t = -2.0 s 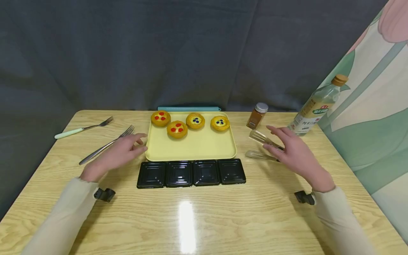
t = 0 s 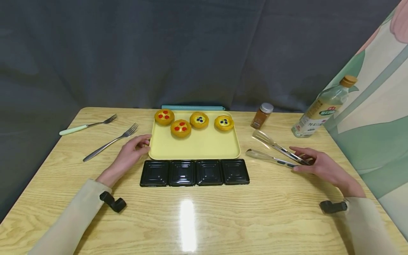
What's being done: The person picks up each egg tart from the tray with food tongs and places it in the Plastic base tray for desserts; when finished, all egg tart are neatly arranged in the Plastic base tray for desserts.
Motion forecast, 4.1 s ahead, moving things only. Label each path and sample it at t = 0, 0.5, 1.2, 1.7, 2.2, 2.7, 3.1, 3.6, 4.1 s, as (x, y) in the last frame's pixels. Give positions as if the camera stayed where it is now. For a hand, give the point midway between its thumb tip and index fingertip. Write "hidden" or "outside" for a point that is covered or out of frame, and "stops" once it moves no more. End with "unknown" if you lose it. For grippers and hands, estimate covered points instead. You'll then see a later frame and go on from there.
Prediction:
metal food tongs: (277, 152) (277, 152) (271, 142) (256, 132) (247, 130) stops
right hand: (296, 158) (293, 159) (287, 149) (271, 139) (261, 135) stops

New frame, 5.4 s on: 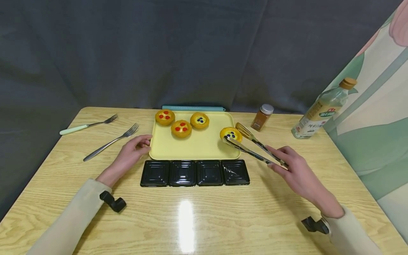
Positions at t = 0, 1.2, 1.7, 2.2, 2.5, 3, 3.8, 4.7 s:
metal food tongs: (256, 147) (266, 176) (266, 181) (266, 183) (266, 184) (267, 176) (249, 149) (230, 133)
blueberry egg tart: (231, 136) (236, 161) (236, 167) stops
right hand: (272, 155) (282, 185) (283, 191) (283, 193) (283, 192) (285, 184) (265, 157) (247, 139)

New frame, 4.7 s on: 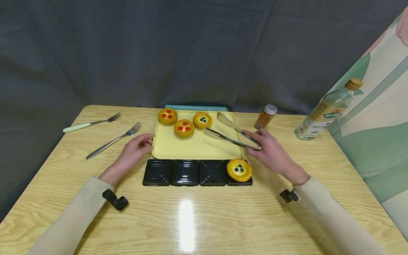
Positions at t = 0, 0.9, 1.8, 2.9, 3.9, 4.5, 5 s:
metal food tongs: (233, 133) (224, 128) (223, 127) (232, 139) (243, 160) (245, 175) (245, 179)
blueberry egg tart: (202, 120) (202, 120) (203, 120) (209, 130) (213, 149) (213, 164) (213, 169)
right hand: (250, 139) (240, 133) (238, 132) (249, 145) (261, 167) (263, 181) (263, 184)

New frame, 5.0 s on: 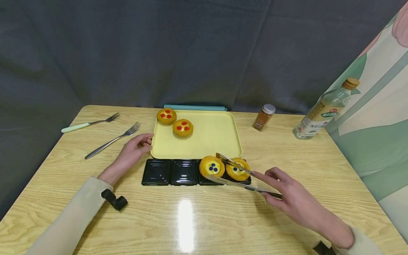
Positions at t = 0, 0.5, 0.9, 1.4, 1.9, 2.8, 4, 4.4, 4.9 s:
metal food tongs: (244, 178) (244, 178) (246, 174) (239, 159) (228, 146) (214, 135) (203, 132) stops
right hand: (261, 183) (262, 185) (264, 180) (256, 165) (246, 153) (230, 140) (218, 135) stops

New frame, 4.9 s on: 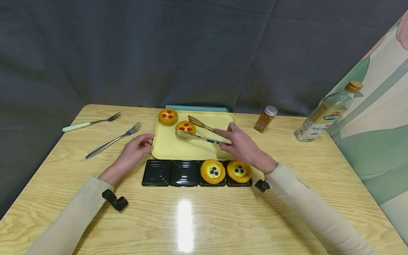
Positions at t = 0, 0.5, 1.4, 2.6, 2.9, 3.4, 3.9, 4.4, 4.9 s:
metal food tongs: (206, 133) (211, 136) (218, 152) (221, 153) (220, 153) (220, 152) (220, 153) (218, 156) (213, 170)
egg tart with red berries: (186, 130) (188, 131) (192, 146) (196, 148) (196, 148) (196, 147) (196, 147) (193, 150) (186, 164)
right hand: (221, 137) (227, 141) (237, 158) (238, 158) (237, 158) (236, 157) (236, 157) (237, 162) (233, 174)

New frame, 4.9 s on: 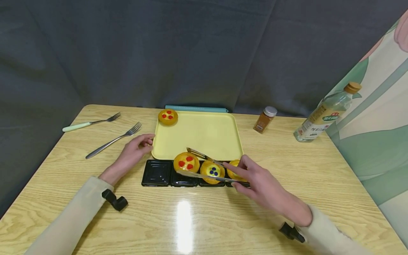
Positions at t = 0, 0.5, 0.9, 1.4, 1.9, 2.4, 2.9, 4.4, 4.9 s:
metal food tongs: (213, 170) (211, 175) (211, 172) (211, 154) (204, 136) (197, 123) (189, 122) (186, 120) (189, 122)
right hand: (233, 174) (229, 178) (231, 174) (230, 159) (221, 140) (214, 127) (205, 125) (200, 124) (204, 126)

